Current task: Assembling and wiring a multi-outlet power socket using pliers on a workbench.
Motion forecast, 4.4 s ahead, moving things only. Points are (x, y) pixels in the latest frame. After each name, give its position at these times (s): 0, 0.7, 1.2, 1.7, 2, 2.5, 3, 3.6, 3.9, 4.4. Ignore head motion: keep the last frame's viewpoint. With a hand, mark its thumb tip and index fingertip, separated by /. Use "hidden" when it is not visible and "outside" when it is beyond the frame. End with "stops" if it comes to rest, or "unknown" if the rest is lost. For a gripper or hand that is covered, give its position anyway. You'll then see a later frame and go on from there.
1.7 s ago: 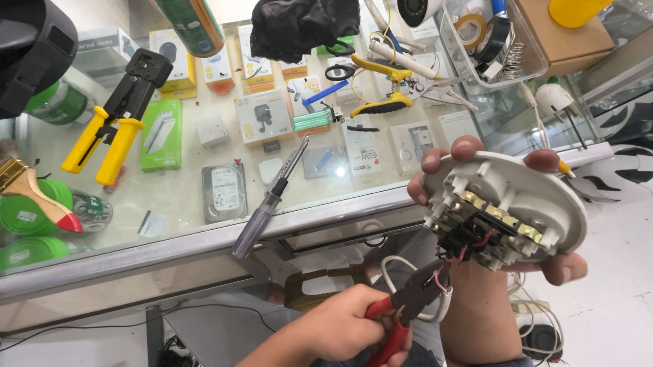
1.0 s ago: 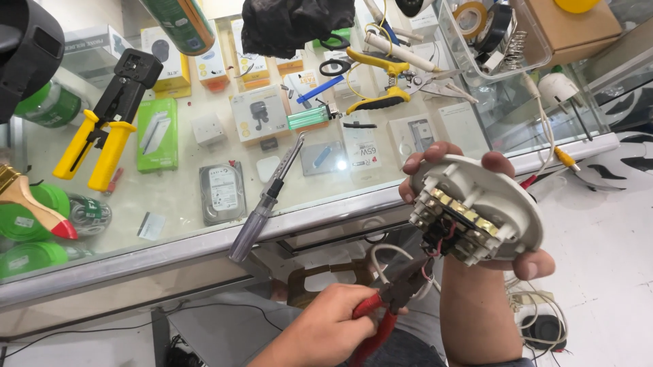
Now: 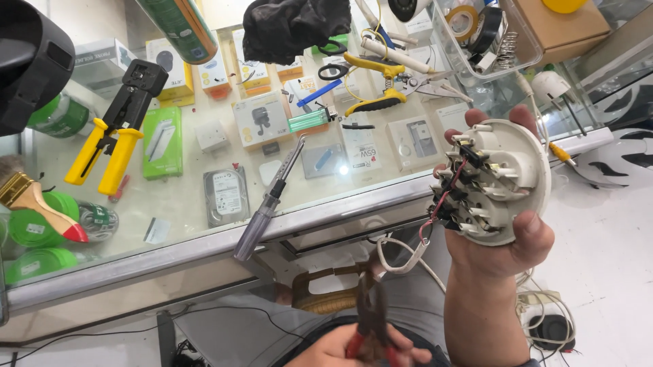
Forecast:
round white multi-outlet socket with cord: (492, 182) (474, 186) (460, 198) (473, 209) (465, 214) (471, 218) (478, 230) (444, 218) (441, 212) (455, 216)
red-handled pliers: (378, 304) (380, 312) (393, 294) (388, 301) (389, 303) (386, 302) (388, 307) (380, 300) (385, 306) (404, 318)
right hand: (521, 216)/(518, 113) (509, 220)/(488, 117) (495, 238)/(473, 131) (525, 270)/(499, 151) (506, 285)/(491, 165) (520, 292)/(508, 170) (523, 208)/(505, 183) (498, 281)/(444, 168) (495, 260)/(449, 158) (516, 240)/(502, 155)

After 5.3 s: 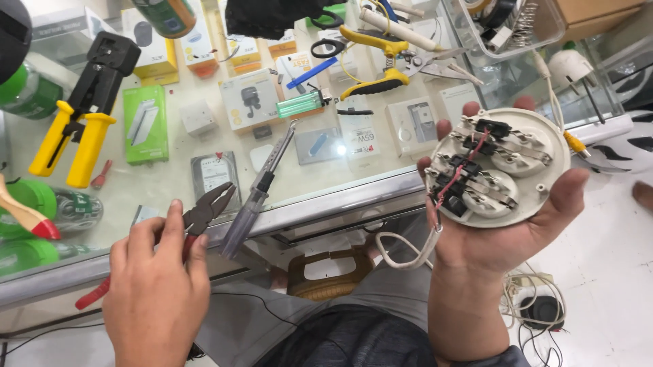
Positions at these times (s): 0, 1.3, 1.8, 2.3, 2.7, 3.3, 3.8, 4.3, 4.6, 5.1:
round white multi-outlet socket with cord: (496, 168) (534, 205) (551, 226) (542, 226) (539, 225) (546, 228) (524, 195) (481, 187) (466, 184) (462, 188)
left hand: (202, 243)/(181, 208) (437, 240)/(440, 233) (430, 244)/(436, 235) (428, 236)/(431, 236) (429, 244)/(433, 238) (429, 253)/(433, 251) (440, 270)/(442, 261) (464, 271)/(461, 302) (452, 259)/(443, 292) (446, 254)/(430, 290)
right hand: (579, 177)/(523, 102) (616, 277)/(627, 158) (605, 309)/(649, 190) (604, 303)/(640, 187) (604, 302)/(634, 179) (599, 300)/(641, 179) (604, 256)/(608, 133) (555, 200)/(525, 114) (539, 199)/(501, 120) (541, 192)/(488, 123)

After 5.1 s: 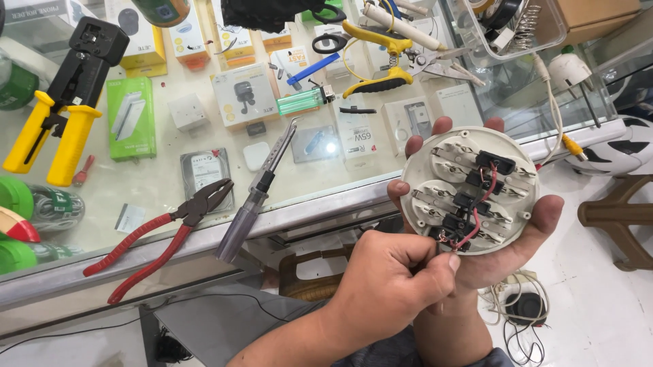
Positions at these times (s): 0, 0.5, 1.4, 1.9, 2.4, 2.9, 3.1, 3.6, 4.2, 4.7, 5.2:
round white multi-outlet socket with cord: (469, 191) (486, 180) (516, 195) (466, 179) (437, 138) (460, 156) (460, 167) (481, 169) (455, 184) (439, 192) (423, 204)
red-handled pliers: (189, 212) (189, 212) (189, 212) (189, 212) (188, 212) (167, 226) (263, 259) (364, 325) (392, 303) (384, 298) (373, 286)
left hand: (454, 258)/(436, 295) (429, 256)/(432, 250) (430, 249)/(417, 219) (406, 241)/(399, 225) (154, 292)/(126, 226) (166, 281)/(177, 262) (268, 327)/(291, 299) (359, 348)/(358, 364) outside/(400, 338) outside/(399, 345) outside/(389, 325)
right hand: (551, 196)/(498, 125) (573, 200)/(521, 115) (614, 243)/(574, 121) (554, 195)/(489, 104) (522, 138)/(446, 67) (546, 166)/(473, 69) (551, 203)/(488, 80) (589, 199)/(527, 94) (532, 208)/(503, 115) (531, 223)/(479, 131) (501, 222)/(450, 165)

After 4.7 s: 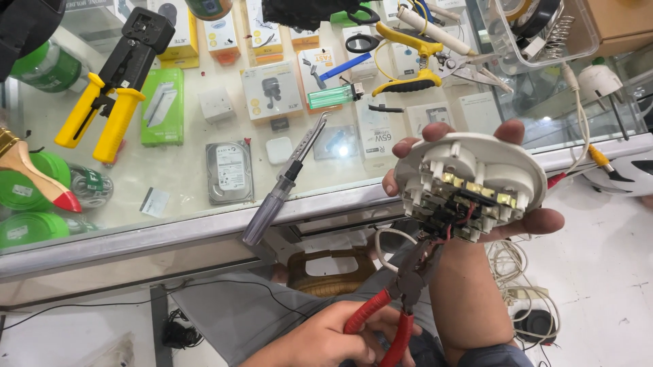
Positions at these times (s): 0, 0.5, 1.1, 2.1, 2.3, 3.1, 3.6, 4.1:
round white multi-outlet socket with cord: (469, 186) (453, 196) (422, 183) (414, 179) (423, 173) (431, 143) (429, 161) (438, 176)
red-handled pliers: (404, 288) (394, 278) (388, 267) (384, 264) (385, 267) (370, 268) (380, 266) (393, 268)
left hand: (363, 358)/(418, 334) (362, 353)/(408, 316) (386, 305)/(408, 321) (394, 308)/(411, 323) (387, 312)/(417, 311) (369, 328)/(407, 303) (373, 325)/(405, 322) (405, 302)/(405, 328)
right hand: (561, 219)/(515, 127) (529, 218)/(484, 158) (488, 195)/(429, 147) (481, 207)/(409, 156) (493, 193)/(424, 121) (499, 150)/(433, 72) (508, 182)/(438, 97) (508, 209)/(451, 127)

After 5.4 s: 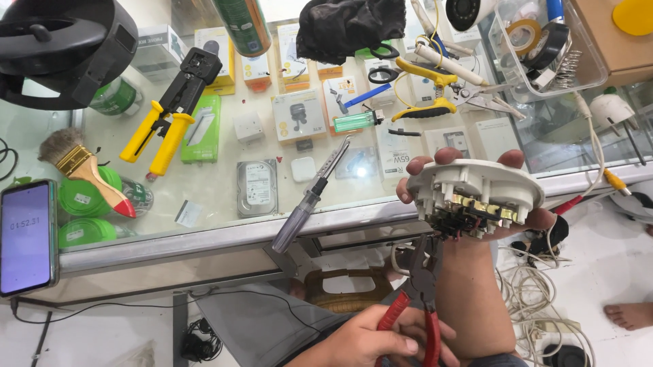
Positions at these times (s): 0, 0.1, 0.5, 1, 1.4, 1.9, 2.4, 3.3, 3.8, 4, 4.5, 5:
round white multi-outlet socket with cord: (473, 198) (475, 201) (474, 208) (469, 227) (463, 228) (483, 257) (472, 263) (457, 229) (439, 208) (444, 202) (448, 141) (430, 153)
red-handled pliers: (419, 286) (420, 288) (420, 289) (415, 287) (415, 289) (422, 305) (420, 312) (409, 293) (404, 289) (407, 290) (222, 216) (231, 181)
left hand: (415, 342)/(450, 334) (413, 349)/(449, 339) (404, 349)/(447, 335) (399, 346)/(438, 334) (409, 351)/(437, 338) (429, 349)/(442, 353) (444, 347)/(439, 362) (405, 360)/(463, 335) (391, 359)/(441, 340) (385, 365)/(456, 336) (249, 241)/(233, 194) (240, 201)/(218, 168)
right hand: (553, 219)/(516, 157) (554, 219)/(515, 157) (556, 222)/(509, 172) (536, 232)/(485, 202) (523, 243)/(478, 209) (555, 262)/(512, 248) (546, 274)/(493, 257) (516, 256)/(461, 208) (505, 226)/(447, 169) (510, 227)/(445, 169) (498, 117)/(474, 107) (472, 132)/(456, 116)

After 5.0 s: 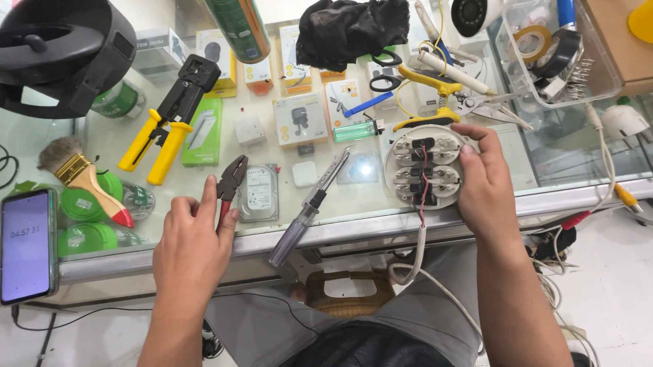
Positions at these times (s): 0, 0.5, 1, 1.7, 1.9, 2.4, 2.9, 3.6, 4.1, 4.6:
round white multi-outlet socket with cord: (426, 167) (416, 170) (414, 168) (414, 169) (413, 169) (416, 161) (407, 163) (404, 160) (398, 159) (407, 154)
left hand: (234, 214)/(211, 180) (239, 204)/(209, 172) (431, 237)/(411, 228) (424, 221)/(405, 230) (425, 219)/(409, 226) (416, 207)/(417, 214) (415, 208)/(418, 212) (412, 202)/(411, 207) (396, 203)/(394, 200) (383, 164)/(374, 136)
right hand: (470, 147)/(454, 130) (457, 161)/(451, 142) (458, 159)/(450, 151) (457, 156)/(447, 149) (457, 157)/(447, 149) (461, 156)/(456, 145) (416, 218)/(418, 212) (422, 210)/(421, 218) (421, 203)/(422, 207) (422, 196)/(424, 184)

